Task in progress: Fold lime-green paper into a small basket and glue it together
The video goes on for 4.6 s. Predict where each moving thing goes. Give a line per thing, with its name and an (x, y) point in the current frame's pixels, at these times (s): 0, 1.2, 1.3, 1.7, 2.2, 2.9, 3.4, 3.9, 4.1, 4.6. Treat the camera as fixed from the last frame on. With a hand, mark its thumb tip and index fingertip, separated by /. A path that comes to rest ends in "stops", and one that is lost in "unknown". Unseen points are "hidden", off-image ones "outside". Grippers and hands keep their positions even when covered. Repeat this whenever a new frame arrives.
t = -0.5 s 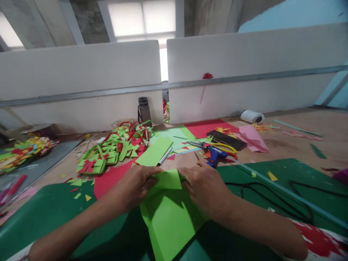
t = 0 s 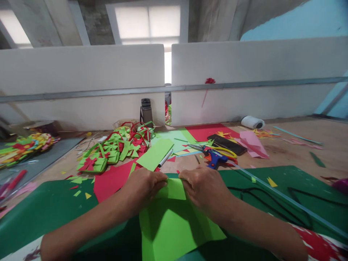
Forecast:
creased lime-green paper: (175, 220) (183, 227) (182, 228) (180, 229) (180, 231) (182, 235) (183, 235) (184, 234) (181, 231) (174, 230)
left hand: (164, 183)/(165, 190) (170, 188)/(169, 198) (170, 190)/(167, 199) (176, 189)/(169, 199) unknown
right hand: (185, 179)/(185, 186) (192, 188)/(188, 191) (193, 188)/(188, 193) (193, 188)/(189, 192) (194, 190)/(188, 193) (194, 191)/(190, 194) (193, 192)/(191, 197) (195, 190)/(193, 196) (197, 190)/(194, 194) (193, 190)/(194, 195)

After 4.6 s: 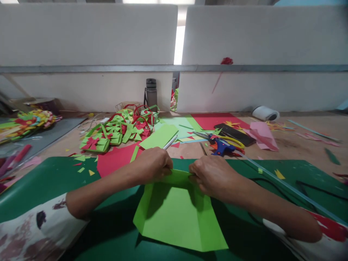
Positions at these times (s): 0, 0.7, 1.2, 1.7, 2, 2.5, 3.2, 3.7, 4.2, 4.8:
creased lime-green paper: (177, 210) (179, 210) (183, 210) (182, 213) (184, 212) (181, 204) (189, 212) (180, 221) (183, 223) (182, 227)
left hand: (165, 171)/(166, 178) (162, 169)/(166, 174) (167, 172)/(164, 172) (166, 174)/(160, 177) (167, 171)/(163, 178) (168, 158)/(168, 161) (168, 172)/(167, 178) (165, 179)/(166, 184) (164, 180)/(163, 185) (163, 181)/(163, 185)
right hand: (198, 176)/(199, 181) (198, 177)/(203, 183) (198, 178)/(209, 179) (196, 179)/(208, 180) (195, 177)/(208, 176) (194, 173)/(208, 175) (192, 176)/(201, 180) (189, 181)/(194, 186) stops

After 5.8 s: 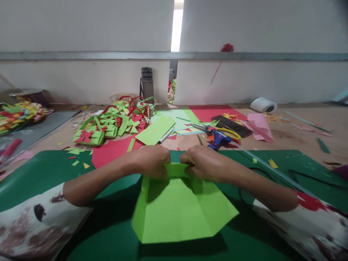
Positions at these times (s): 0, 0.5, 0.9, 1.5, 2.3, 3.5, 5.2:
creased lime-green paper: (177, 205) (172, 170) (167, 160) (175, 165) (177, 148) (178, 148) (171, 155)
left hand: (163, 173)/(163, 175) (176, 144)/(180, 149) (180, 148)/(187, 148) (181, 161)/(192, 160) (170, 160)/(177, 161) (167, 168)/(175, 175) (160, 180)/(162, 173)
right hand: (193, 169)/(191, 173) (189, 137)/(187, 142) (180, 157)/(187, 165) (184, 164)/(178, 153) (180, 161)/(183, 167) (169, 167)/(159, 170) (172, 179)/(175, 187)

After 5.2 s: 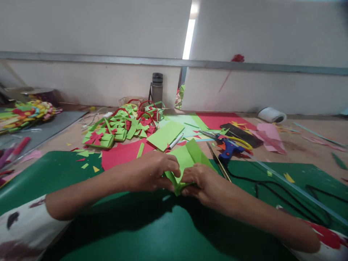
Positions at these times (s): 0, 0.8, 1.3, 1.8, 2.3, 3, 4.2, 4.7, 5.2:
creased lime-green paper: (186, 164) (186, 166) (188, 166) (194, 150) (195, 151) (197, 153) (196, 150) (195, 149) (196, 153)
left hand: (176, 191)/(178, 183) (176, 187)/(180, 190) (181, 184)/(182, 186) (187, 171)/(177, 174) (186, 172)/(180, 176) (185, 176)/(180, 179) (185, 170)/(178, 176) (183, 171)/(179, 174) (186, 162)/(178, 179)
right hand: (186, 190)/(192, 200) (183, 191)/(188, 199) (190, 196)/(198, 197) (187, 171)/(189, 175) (187, 175)/(185, 178) (186, 178)/(192, 186) (189, 168)/(180, 167) (184, 173)/(178, 173) (184, 176)/(175, 178)

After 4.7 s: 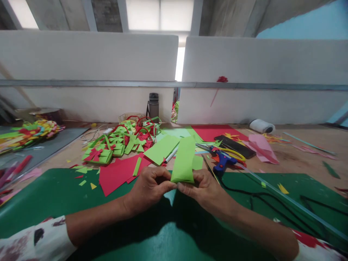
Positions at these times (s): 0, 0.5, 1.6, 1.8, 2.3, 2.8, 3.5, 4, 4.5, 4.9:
creased lime-green paper: (185, 162) (186, 166) (187, 162) (188, 162) (188, 161) (187, 166) (187, 172) (185, 171) (186, 176) (181, 168)
left hand: (175, 184)/(172, 187) (177, 175)/(170, 192) (177, 181)/(178, 181) (177, 177)/(178, 179) (176, 178)/(181, 176) (176, 179)/(175, 188) (175, 181)/(171, 188) (176, 178)/(172, 186) (174, 176)/(170, 184) (170, 166)/(169, 174)
right hand: (175, 186)/(170, 186) (175, 189)/(166, 191) (181, 173)/(182, 182) (178, 180)/(175, 184) (180, 176)/(175, 178) (179, 178)/(179, 181) (188, 167)/(188, 180) (177, 176)/(178, 182) (180, 172)/(183, 181) (185, 172)/(185, 182)

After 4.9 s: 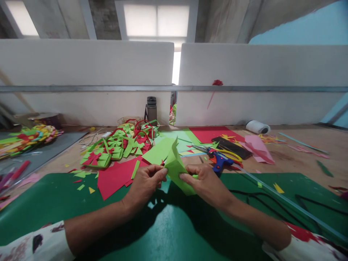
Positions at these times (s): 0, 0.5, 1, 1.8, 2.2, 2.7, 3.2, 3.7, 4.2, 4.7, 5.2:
creased lime-green paper: (178, 170) (178, 166) (177, 156) (173, 166) (172, 165) (171, 164) (171, 165) (172, 164) (178, 165) (166, 178) (168, 182)
left hand: (167, 168)/(166, 176) (170, 187)/(178, 193) (169, 172)/(164, 172) (181, 181)/(178, 177) (178, 179)/(178, 174) (178, 177)/(177, 172) (177, 173)/(175, 169) (178, 175)/(179, 171) (183, 189)/(185, 191) (172, 198)/(176, 199) (171, 202)/(176, 198)
right hand: (182, 174)/(182, 184) (178, 182)/(176, 188) (199, 163)/(201, 158) (184, 188)/(190, 190) (182, 191)/(189, 195) (182, 191)/(187, 195) (183, 194)/(189, 202) (184, 188)/(189, 195) (191, 185)/(190, 188) (184, 201)/(181, 192) (185, 197)/(185, 202)

